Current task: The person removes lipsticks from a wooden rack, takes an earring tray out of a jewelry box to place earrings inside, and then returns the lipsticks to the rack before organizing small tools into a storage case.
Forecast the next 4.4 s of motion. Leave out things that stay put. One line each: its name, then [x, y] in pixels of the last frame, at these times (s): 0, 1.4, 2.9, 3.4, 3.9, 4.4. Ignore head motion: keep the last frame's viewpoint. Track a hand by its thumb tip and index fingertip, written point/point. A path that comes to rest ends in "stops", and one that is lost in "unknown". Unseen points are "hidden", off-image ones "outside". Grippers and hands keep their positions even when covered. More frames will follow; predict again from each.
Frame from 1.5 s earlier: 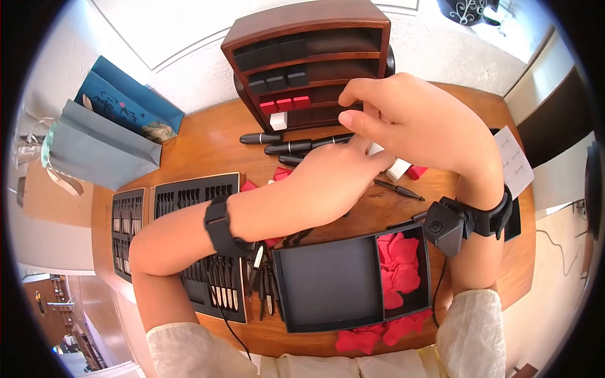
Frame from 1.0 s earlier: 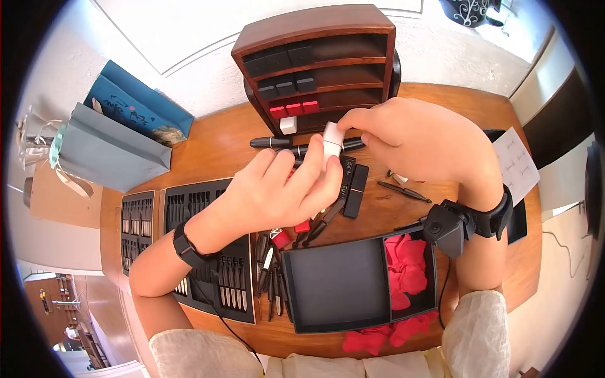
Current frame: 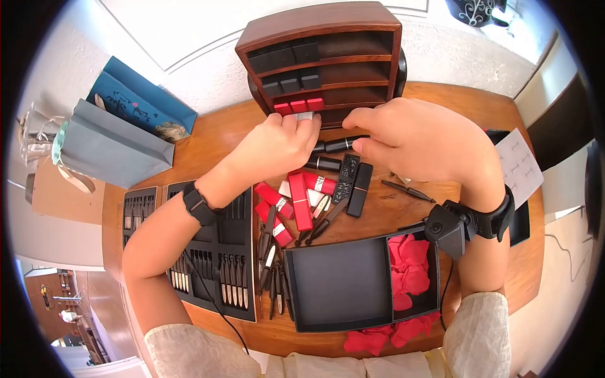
white square lipstick: [311, 197] [315, 201] [336, 157] [335, 124] [327, 119] [320, 115]
left hand: [293, 140]/[311, 117] [302, 200]/[303, 187] [314, 190]/[326, 185] [324, 158]/[344, 138] [312, 135]/[311, 126] [311, 139]/[323, 118]
right hand: [362, 145]/[358, 126] [361, 145]/[365, 126] [369, 145]/[381, 139] [368, 120]/[383, 117] [385, 81]/[400, 93] [379, 76]/[400, 93]

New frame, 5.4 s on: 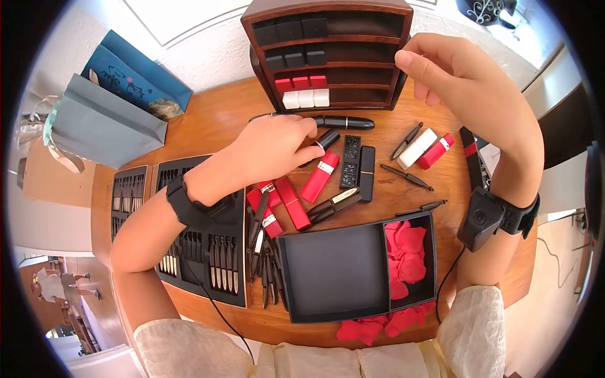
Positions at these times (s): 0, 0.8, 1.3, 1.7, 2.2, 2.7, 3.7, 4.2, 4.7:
black bullet-shaped lipstick: [348, 123] [348, 123] [348, 123] [348, 123] [361, 116] [386, 129] [344, 28] hidden hidden
black bullet-shaped lipstick: [321, 145] [304, 158] [291, 168] stops
black patterned rectangular lipstick: [351, 162] [355, 166] [343, 147] [319, 162] [316, 166] stops
left hand: [315, 149]/[305, 139] [326, 150]/[345, 139] [319, 158]/[330, 138] [292, 154]/[308, 141] [338, 134]/[333, 120] [365, 147]/[367, 132] [317, 42]/[354, 30] [347, 43]/[359, 13] [344, 75]/[370, 61]
right hand: [398, 58]/[411, 78] [406, 56]/[419, 74] [412, 64]/[415, 74] [419, 60]/[417, 66] [411, 59]/[417, 73] [408, 61]/[416, 71] [396, 61]/[402, 69] [393, 63]/[403, 75] [394, 63]/[403, 69]

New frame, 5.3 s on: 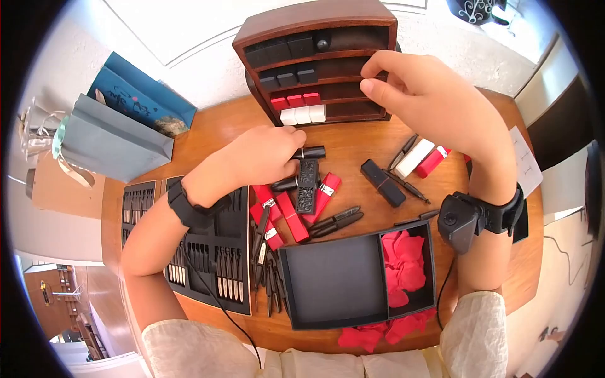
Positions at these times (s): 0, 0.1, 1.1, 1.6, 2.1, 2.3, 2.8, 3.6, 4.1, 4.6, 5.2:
black bullet-shaped lipstick: [305, 153] [308, 142] hidden hidden [379, 41] stops
black bullet-shaped lipstick: [287, 184] [287, 184] [287, 184] [291, 161] [294, 141] [290, 147] [313, 116] [330, 70] [340, 42] stops
black bullet-shaped lipstick: [269, 137] [269, 137] [269, 137] [269, 137] [269, 137] [269, 137] hidden hidden hidden [272, 136] [302, 115]
left hand: [290, 161]/[292, 148] [292, 157]/[287, 143] [322, 67]/[347, 37] [328, 55]/[333, 41] [280, 144]/[271, 140] [277, 157]/[270, 148] [307, 130]/[309, 105] [330, 59]/[335, 40] [301, 74]/[300, 65] [252, 143]/[255, 127] [285, 125]/[284, 94]
right hand: [370, 79]/[378, 78] [361, 84]/[370, 82] [367, 71]/[356, 34] [369, 71]/[357, 37] [379, 44]/[369, 43] [372, 48]/[367, 52] [339, 130]/[353, 126] [362, 78]/[384, 89] [363, 75]/[386, 88] [362, 77]/[385, 90] [361, 75]/[381, 86]

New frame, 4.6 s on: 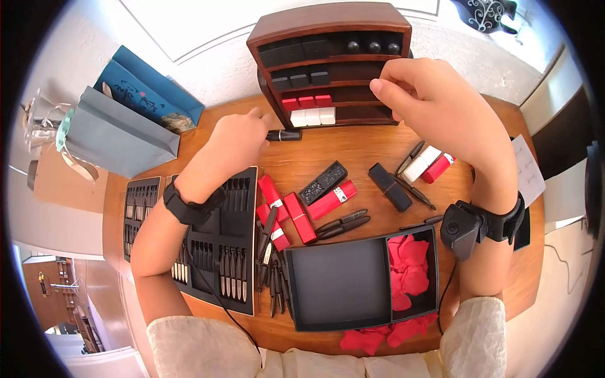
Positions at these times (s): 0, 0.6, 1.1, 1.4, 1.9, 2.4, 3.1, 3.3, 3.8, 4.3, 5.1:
black bullet-shaped lipstick: [393, 47] [393, 47] [393, 47] [393, 47] [393, 47] [393, 47] [393, 47] [393, 47] [393, 47] [393, 47] [376, 48]
black bullet-shaped lipstick: [281, 136] [316, 117] [333, 54] [337, 46] [339, 46] [339, 50] [344, 60] [344, 93] [342, 101] [342, 119] [341, 125]
left hand: [261, 143]/[264, 127] [299, 126]/[299, 95] [328, 76]/[333, 49] [334, 80]/[346, 46] [339, 80]/[352, 50] [339, 84]/[346, 58] [348, 93]/[346, 66] [345, 121]/[345, 96] [342, 125]/[339, 105] [328, 128]/[334, 107] [325, 131]/[332, 113]
right hand: [377, 82]/[397, 95] [375, 80]/[394, 92] [373, 68]/[358, 37] [375, 70]/[362, 37] [379, 66]/[370, 41] [412, 41]/[409, 21] [409, 46]/[412, 21] [412, 43]/[412, 20] [423, 36]/[414, 14] [398, 48]/[397, 36] [378, 53]/[377, 39]

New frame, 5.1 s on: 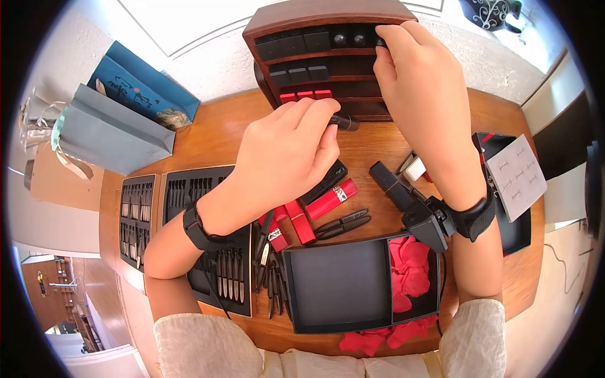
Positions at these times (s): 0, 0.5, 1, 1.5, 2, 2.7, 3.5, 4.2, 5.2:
black bullet-shaped lipstick: [380, 42] [381, 40] [396, 42] stops
black bullet-shaped lipstick: [341, 122] [321, 127] [297, 161] hidden hidden hidden hidden hidden [275, 180]
black patterned rectangular lipstick: [327, 180] [327, 180] [327, 180] hidden hidden [317, 187] [317, 176] [326, 184] [304, 155]
slim black pen-like tool: [406, 163] [406, 163] [406, 163] [406, 163] [416, 144] [362, 203] stops
left hand: [324, 128]/[333, 109] [308, 135]/[309, 119] [278, 148]/[279, 146] [369, 161]/[361, 147] [400, 169]/[385, 157] [310, 181]/[327, 155] [306, 189]/[331, 152] [316, 204]/[349, 161] [294, 182]/[294, 144]
right hand: [382, 46]/[381, 32] [383, 41]/[384, 30] [439, 18]/[440, 46] [467, 30]/[460, 55] [456, 36]/[452, 64] [438, 40]/[439, 65] [417, 31]/[427, 59] [357, 169]/[368, 166] [346, 118]/[336, 128]

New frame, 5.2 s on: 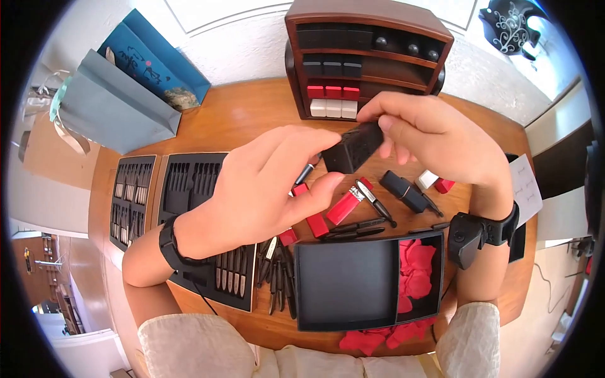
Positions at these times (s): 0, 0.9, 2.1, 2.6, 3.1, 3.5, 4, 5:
black patterned rectangular lipstick: [354, 147] [382, 143] [385, 131] [377, 127] [390, 110] hidden hidden hidden
red lipstick with silver band: [348, 201] [348, 201] [348, 201] [348, 201] [348, 201] [348, 201] [348, 201] [373, 158]
left hand: [324, 175]/[335, 136] [356, 170]/[377, 147] [362, 156]/[379, 135] [355, 153]/[373, 131] [384, 141]/[394, 124] [384, 127]/[392, 120] [382, 124]/[386, 116] [367, 148]/[370, 142]
right hand: [381, 118]/[367, 127] [462, 57]/[465, 70] [462, 60]/[458, 80] [457, 61]/[458, 83] [456, 62]/[460, 83] [456, 65]/[461, 86] [450, 67]/[457, 86] [456, 64]/[463, 86]

